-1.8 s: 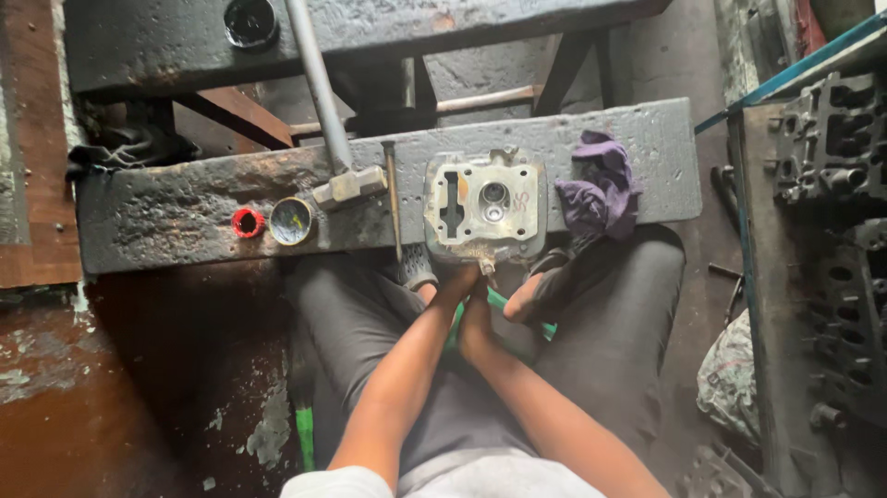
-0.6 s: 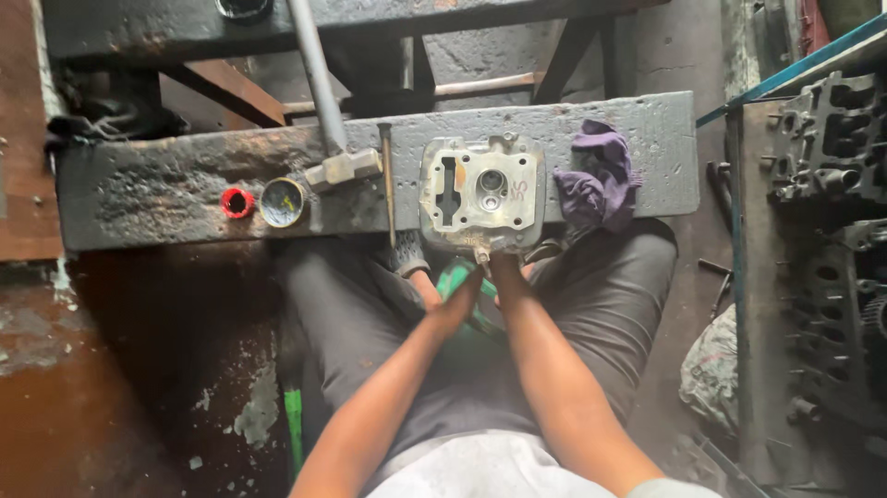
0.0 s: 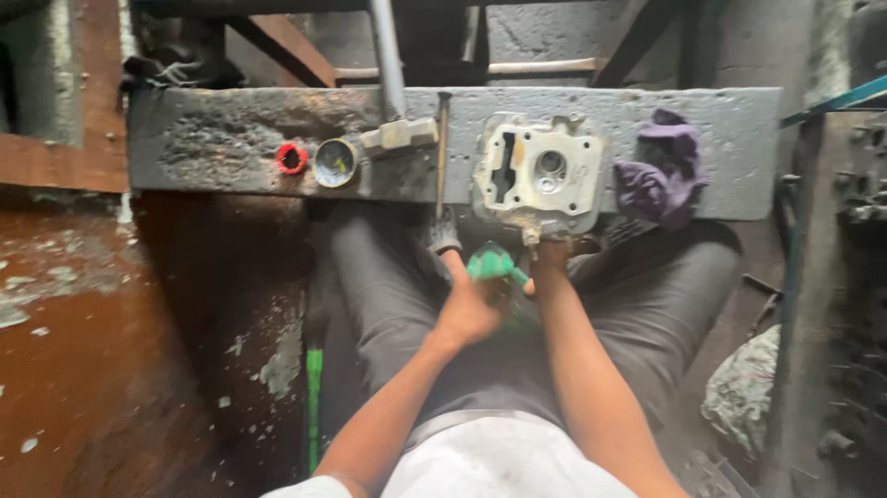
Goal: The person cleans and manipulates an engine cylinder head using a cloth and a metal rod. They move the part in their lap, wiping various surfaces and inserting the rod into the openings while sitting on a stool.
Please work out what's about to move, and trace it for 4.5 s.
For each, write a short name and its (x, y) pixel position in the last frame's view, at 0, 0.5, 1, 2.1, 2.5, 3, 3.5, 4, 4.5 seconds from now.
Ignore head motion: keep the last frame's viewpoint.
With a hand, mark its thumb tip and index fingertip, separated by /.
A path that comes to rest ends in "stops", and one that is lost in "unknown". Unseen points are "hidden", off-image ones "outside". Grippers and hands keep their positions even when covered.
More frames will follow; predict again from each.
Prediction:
left hand: (505, 290)/(497, 278) (354, 196)/(328, 174) (352, 198)/(329, 176) (559, 250)/(545, 194) (557, 249)/(523, 177) (552, 252)/(544, 197) (552, 239)/(515, 170) (689, 251)/(683, 182) (510, 296)/(503, 285)
right hand: (546, 225)/(547, 227) (524, 253)/(532, 241) (525, 250)/(533, 240) (532, 249)/(532, 256) (528, 251)/(529, 257) (525, 252)/(525, 252) (522, 252)/(529, 247) (535, 255)/(541, 247) (526, 246)/(534, 242)

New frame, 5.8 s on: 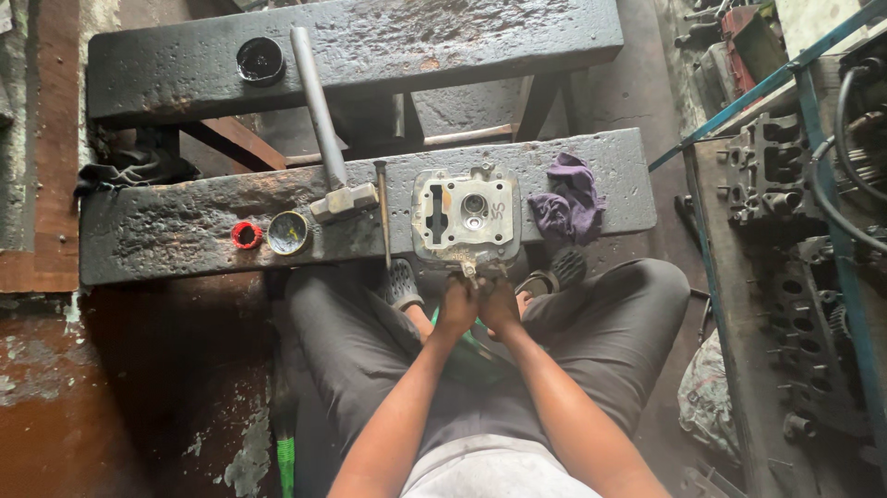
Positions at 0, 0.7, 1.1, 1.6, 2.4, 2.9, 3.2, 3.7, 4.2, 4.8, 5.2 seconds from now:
small round steel engine valve: (473, 223) (477, 223) (475, 223) (471, 229) (475, 226) (474, 236) (478, 238) (472, 234) (462, 239) (464, 241) (470, 237)
left hand: (481, 282)/(475, 280) (477, 283)/(471, 273) (483, 288)/(455, 276) (450, 287)/(469, 281) (464, 293)/(473, 289) (453, 289)/(469, 289) (469, 303)/(479, 297) (459, 293)/(473, 296) (459, 285)/(471, 285) (465, 282)/(473, 278) (473, 285)/(480, 285)
right hand: (478, 283)/(492, 284) (481, 281)/(488, 288) (491, 265)/(495, 256) (469, 271)/(479, 268) (475, 260)/(485, 257) (470, 279)/(483, 276) (481, 279)/(493, 275) (477, 269)/(489, 266) (462, 288)/(476, 284) (449, 306)/(463, 295) (445, 309)/(460, 298)

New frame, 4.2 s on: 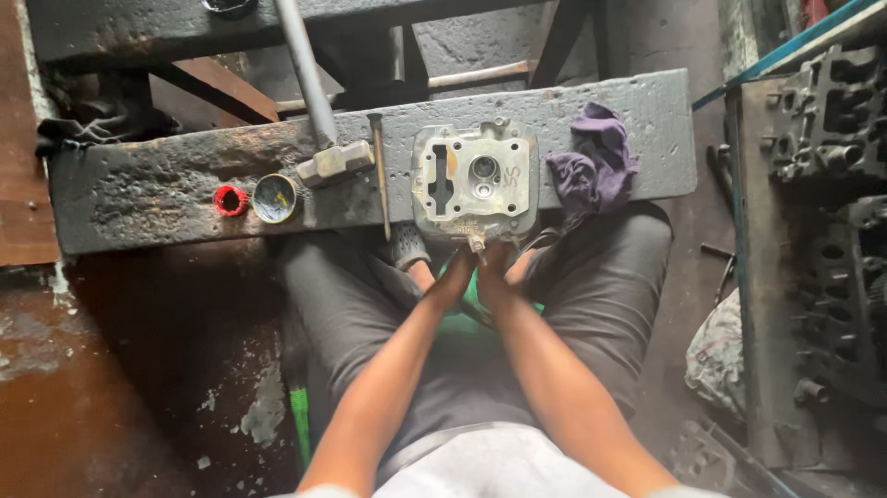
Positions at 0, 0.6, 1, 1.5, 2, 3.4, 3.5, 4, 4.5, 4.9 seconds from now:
small round steel engine valve: (482, 191) (485, 193) (492, 189) (491, 189) (496, 185) (506, 188) (509, 185) (500, 185) (499, 181) (507, 180)
left hand: (479, 242)/(491, 241) (485, 239)/(493, 234) (494, 242)/(501, 241) (482, 241)/(497, 236) (483, 251)/(497, 255) (495, 260)/(505, 257) (493, 254)/(504, 252) (484, 248)/(495, 246) (484, 240)/(495, 239) (496, 274)/(503, 264)
right hand: (482, 244)/(496, 239) (468, 263)/(482, 252) (463, 267)/(479, 254) (490, 248)/(506, 239) (499, 229)/(515, 222) (498, 225)/(515, 216) (500, 226)/(516, 216) (492, 233)/(509, 222) (485, 247)/(505, 231) (505, 221)/(514, 212)

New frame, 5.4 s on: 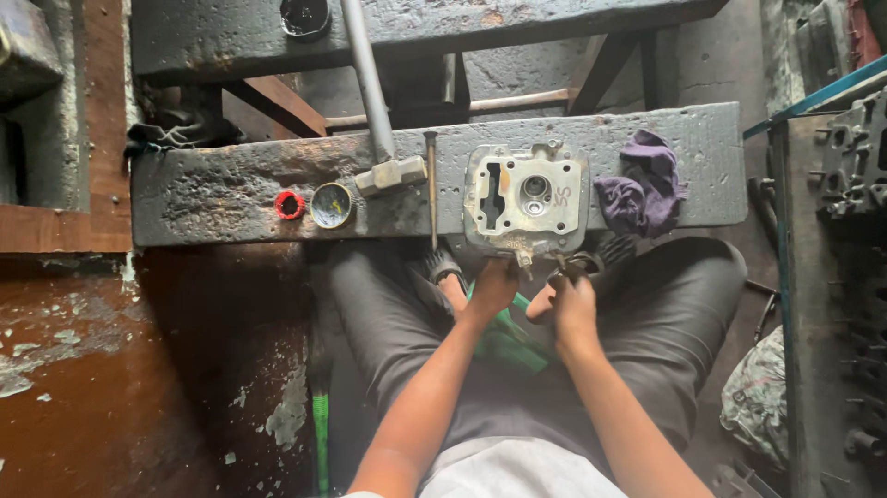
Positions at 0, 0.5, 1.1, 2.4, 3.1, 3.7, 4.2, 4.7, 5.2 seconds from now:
left hand: (513, 263)/(513, 257) (520, 263)/(522, 256) (518, 272)/(525, 256) (501, 248)/(504, 230) (506, 248)/(505, 233) (508, 249)/(512, 242) (513, 255)/(517, 239) (518, 259)/(525, 247) (528, 256)/(528, 248)
right hand: (556, 274)/(553, 266) (538, 259)/(533, 256) (539, 261)/(536, 256) (526, 268)/(530, 256) (535, 271)/(532, 256) (530, 263)/(531, 251) (520, 261)/(525, 248) (521, 260)/(527, 257) (532, 263)/(544, 252)

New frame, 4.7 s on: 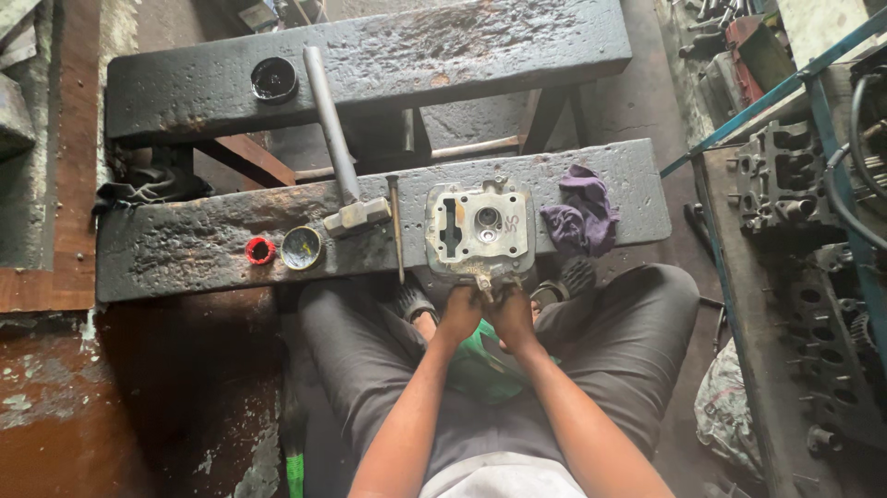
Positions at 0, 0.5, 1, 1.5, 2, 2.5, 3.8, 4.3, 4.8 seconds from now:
left hand: (480, 294)/(486, 282) (489, 290)/(488, 283) (490, 287)/(488, 278) (485, 290)/(482, 281) (471, 281)/(483, 295) (472, 297)/(483, 300) (470, 298)/(473, 293) (474, 303)/(484, 302) (470, 308)/(487, 311)
right hand: (484, 295)/(489, 293) (495, 297)/(505, 286) (487, 298)/(500, 288) (493, 297)/(502, 293) (469, 318)/(478, 313) (479, 300)/(485, 299) (493, 289)/(497, 289) (498, 282)/(501, 282) (501, 272)/(504, 272)

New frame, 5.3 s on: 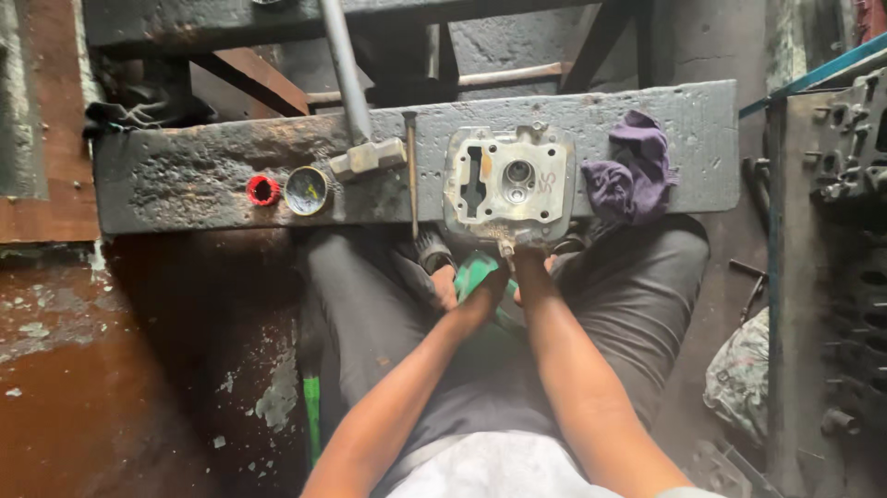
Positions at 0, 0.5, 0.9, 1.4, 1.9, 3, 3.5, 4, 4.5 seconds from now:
small round steel engine valve: (517, 195) (511, 188) (515, 176) (515, 175) (510, 178) (503, 179) (505, 180) (502, 183) (498, 176)
left hand: (500, 249)/(511, 250) (494, 278)/(501, 282) (335, 225)/(294, 207) (325, 212)/(301, 202) (326, 211)/(305, 202) (511, 254)/(505, 189) (512, 257)/(505, 189) (510, 259)/(501, 188) (528, 256)/(510, 193)
right hand: (531, 222)/(532, 221) (522, 221)/(522, 220) (524, 238)/(520, 232) (541, 244)/(540, 226) (526, 243)/(523, 230) (501, 249)/(507, 237) (501, 248)/(499, 242) (500, 248)/(502, 235) (500, 255)/(499, 251)

